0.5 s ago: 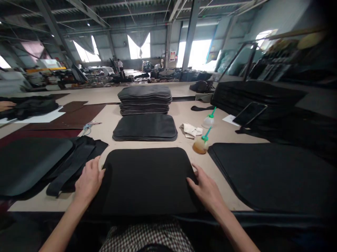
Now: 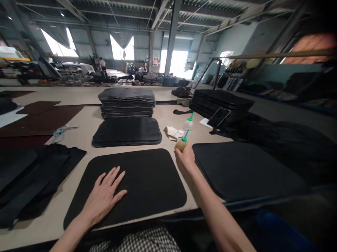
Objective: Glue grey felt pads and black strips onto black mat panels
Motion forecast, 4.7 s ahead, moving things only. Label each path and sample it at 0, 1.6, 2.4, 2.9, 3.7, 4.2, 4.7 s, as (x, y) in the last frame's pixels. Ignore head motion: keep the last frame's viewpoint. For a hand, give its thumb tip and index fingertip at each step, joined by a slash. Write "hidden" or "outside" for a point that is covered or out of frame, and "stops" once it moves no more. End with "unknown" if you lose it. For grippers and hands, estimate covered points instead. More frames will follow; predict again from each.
amber glue bottle with green nozzle: (181, 146) (98, 189) (106, 159) (99, 191) (107, 153) (144, 146) (182, 150)
left hand: (123, 191)/(126, 173) (122, 195)/(126, 178) (127, 196)/(126, 180) unknown
right hand: (176, 147)/(183, 142) (76, 204)/(75, 188) (100, 165)/(91, 156) (88, 204)/(76, 190) (106, 158)/(96, 150) (146, 151)/(137, 142) (184, 156)/(180, 143)

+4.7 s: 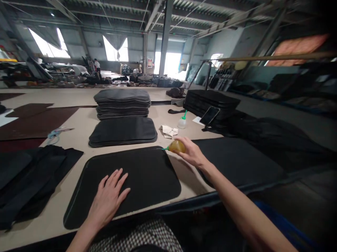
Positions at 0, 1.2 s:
amber glue bottle with green nozzle: (177, 146) (151, 201)
left hand: (128, 190)/(129, 175) (105, 181)/(110, 168)
right hand: (178, 151)/(175, 140) (151, 209)/(149, 190)

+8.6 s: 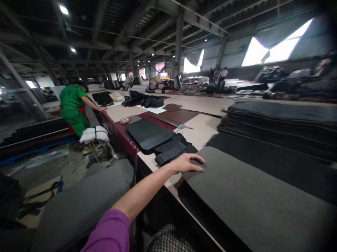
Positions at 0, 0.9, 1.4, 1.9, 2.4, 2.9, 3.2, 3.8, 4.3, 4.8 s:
grey felt pad: (258, 203) (223, 176) (308, 237) (281, 237) (284, 240) (281, 239) (282, 246) (272, 242) (287, 247) (287, 247)
left hand: (206, 172)/(206, 164) (206, 165)/(203, 155) (214, 164)/(209, 156) (205, 186)/(202, 175) (204, 189)/(202, 178) (203, 190)/(202, 180) (203, 191)/(204, 184) (198, 189)/(199, 183) (231, 212)/(238, 192) (228, 215)/(241, 199)

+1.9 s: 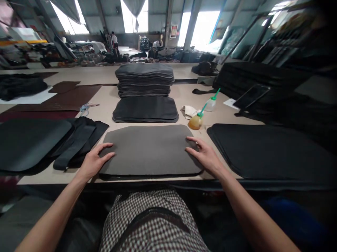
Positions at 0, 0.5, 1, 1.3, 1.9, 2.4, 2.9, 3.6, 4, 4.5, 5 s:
left hand: (114, 153)/(112, 145) (114, 155)/(112, 147) (114, 157)/(113, 149) (115, 157)/(115, 151) (112, 159)/(113, 152) (134, 155)/(133, 139) (138, 156)/(140, 141) (127, 153)/(130, 145) (122, 155)/(132, 149) (125, 155)/(131, 146) (134, 152)/(129, 140)
right hand: (188, 148)/(187, 139) (188, 149)/(187, 140) (187, 150)/(185, 141) (186, 152)/(185, 142) (184, 155)/(181, 148) (186, 154)/(180, 150) (203, 132)/(200, 128) (135, 143)/(138, 134) (165, 139)/(170, 130) (189, 131)/(189, 129) unknown

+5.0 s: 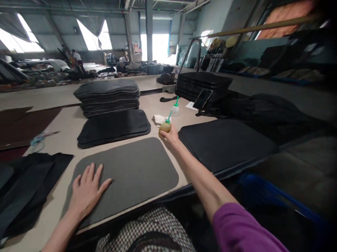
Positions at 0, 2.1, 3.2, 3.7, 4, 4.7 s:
amber glue bottle with green nozzle: hidden (112, 159) (93, 189) (94, 180) (94, 173) (95, 158)
left hand: (106, 181)/(100, 167) (116, 190)/(109, 174) unknown

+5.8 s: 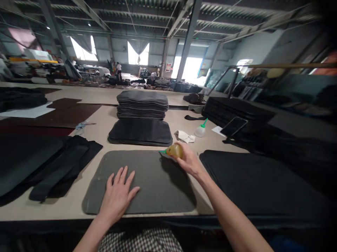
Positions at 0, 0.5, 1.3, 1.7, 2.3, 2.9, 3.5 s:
amber glue bottle with green nozzle: (174, 151) (194, 154) (134, 149) (181, 147) (201, 158) (226, 180) (232, 205)
right hand: (174, 155)/(175, 144) (192, 157)/(193, 146) (136, 155)/(130, 144) (178, 149)/(183, 140) (197, 159)/(201, 151) (223, 183)/(227, 171) (233, 206)/(228, 189)

